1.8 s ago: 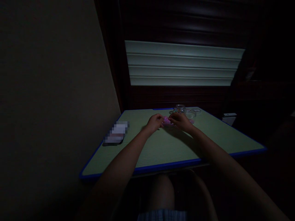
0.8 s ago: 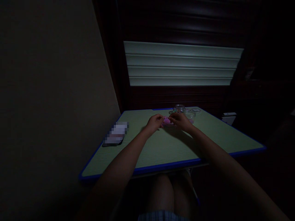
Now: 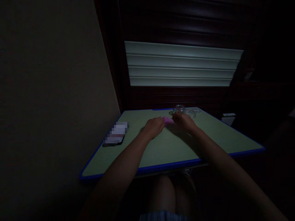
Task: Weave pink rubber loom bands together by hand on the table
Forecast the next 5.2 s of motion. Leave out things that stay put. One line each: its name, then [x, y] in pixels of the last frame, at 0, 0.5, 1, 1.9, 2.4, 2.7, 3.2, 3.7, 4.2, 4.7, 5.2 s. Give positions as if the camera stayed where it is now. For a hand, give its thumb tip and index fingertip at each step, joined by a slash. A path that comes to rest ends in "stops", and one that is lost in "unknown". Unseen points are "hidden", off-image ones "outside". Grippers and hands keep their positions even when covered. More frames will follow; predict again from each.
small pink loom band: [173, 117] [189, 111] [192, 112] hidden hidden hidden hidden hidden hidden hidden hidden
small pink loom band: hidden hidden hidden hidden hidden hidden hidden hidden [173, 126] [171, 120] [169, 121]
right hand: [175, 119]/[173, 120] [191, 111]/[190, 113] [193, 112]/[194, 113] [178, 117]/[176, 117] [174, 122]/[172, 123] [173, 124]/[171, 125] [171, 132]/[173, 131] [175, 132]/[175, 133] [174, 130]/[174, 132] [173, 121]/[171, 122] [171, 122]/[170, 122]

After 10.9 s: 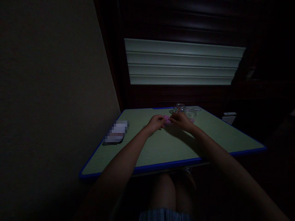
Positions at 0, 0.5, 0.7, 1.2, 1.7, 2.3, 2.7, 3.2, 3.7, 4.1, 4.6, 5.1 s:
small pink loom band: [167, 118] [167, 119] [168, 119] [170, 118] [188, 110] [192, 111] hidden hidden hidden hidden hidden hidden
right hand: [169, 119]/[170, 122] [170, 120]/[170, 121] [170, 120]/[170, 121] [172, 119]/[171, 121] [189, 109]/[188, 111] [193, 110]/[195, 111] [183, 112]/[183, 113] [174, 122]/[172, 122] [174, 128]/[170, 127] [173, 129]/[172, 129] [173, 128]/[172, 129] [173, 125]/[171, 127]

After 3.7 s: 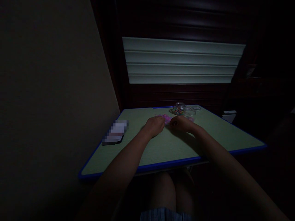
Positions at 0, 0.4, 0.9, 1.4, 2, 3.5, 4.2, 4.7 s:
small pink loom band: hidden hidden hidden [170, 122] [169, 118] stops
right hand: [173, 127]/[170, 127] [173, 128]/[172, 128] [173, 127]/[171, 129] [173, 125]/[171, 126] [173, 119]/[170, 120] stops

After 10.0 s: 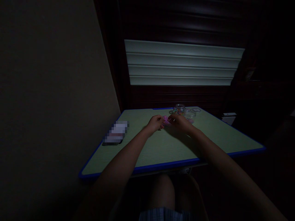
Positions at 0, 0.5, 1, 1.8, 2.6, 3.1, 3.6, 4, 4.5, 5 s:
small pink loom band: [166, 119] [166, 119] [167, 119] [166, 120] [166, 119] [166, 119] [166, 119] [167, 118] [173, 116] [191, 112]
right hand: [169, 121]/[168, 121] [172, 120]/[169, 121] [171, 120]/[169, 121] [171, 121]/[169, 122] [171, 120]/[169, 121] [168, 120]/[168, 120] [171, 120]/[169, 121] [172, 121]/[170, 122] [176, 118]/[174, 119] [193, 111]/[193, 113]

